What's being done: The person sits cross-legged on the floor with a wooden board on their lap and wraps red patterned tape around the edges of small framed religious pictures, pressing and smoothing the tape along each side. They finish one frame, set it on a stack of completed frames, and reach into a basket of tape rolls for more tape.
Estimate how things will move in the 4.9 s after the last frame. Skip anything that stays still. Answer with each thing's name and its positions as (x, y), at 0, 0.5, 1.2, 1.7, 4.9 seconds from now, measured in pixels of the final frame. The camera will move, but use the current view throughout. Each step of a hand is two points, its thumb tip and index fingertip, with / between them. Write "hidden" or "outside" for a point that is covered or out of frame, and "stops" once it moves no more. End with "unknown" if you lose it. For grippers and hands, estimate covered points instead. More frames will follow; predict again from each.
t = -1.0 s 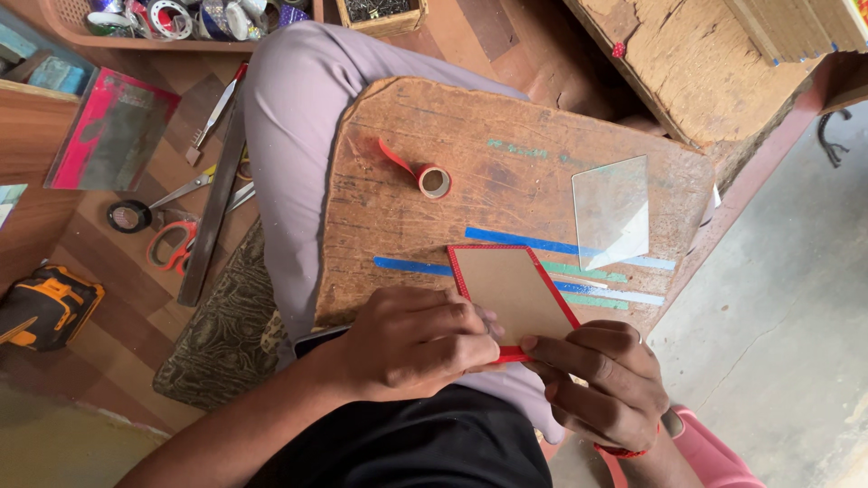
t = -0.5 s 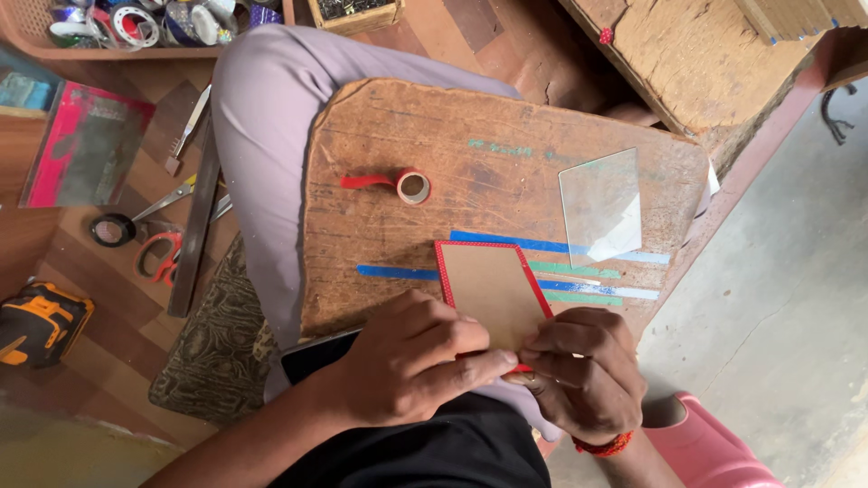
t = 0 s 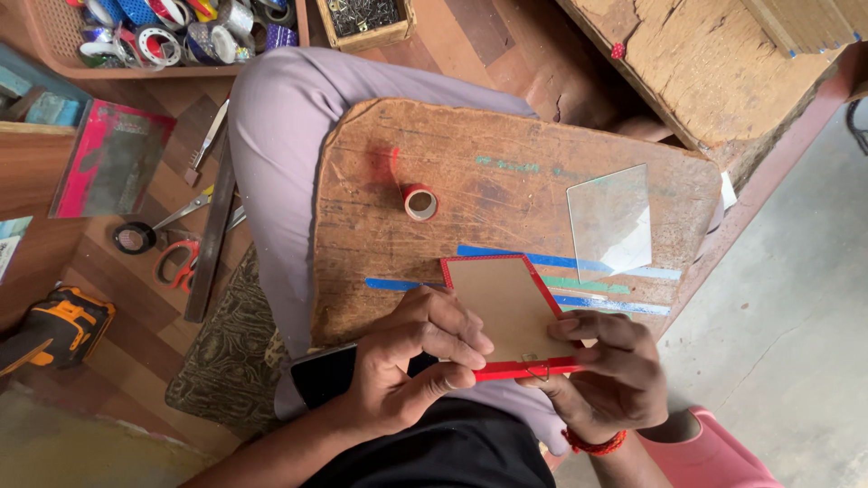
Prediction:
red-edged framed picture: (505, 314) (504, 313) outside outside outside
red tape roll: (420, 203) (420, 203) (409, 200) (455, 152) outside
left hand: (475, 381)/(472, 364) (497, 374)/(489, 352) (465, 250)/(482, 196) (491, 153)/(495, 112) outside
right hand: (525, 374)/(588, 352) (521, 373)/(557, 346) outside outside unknown

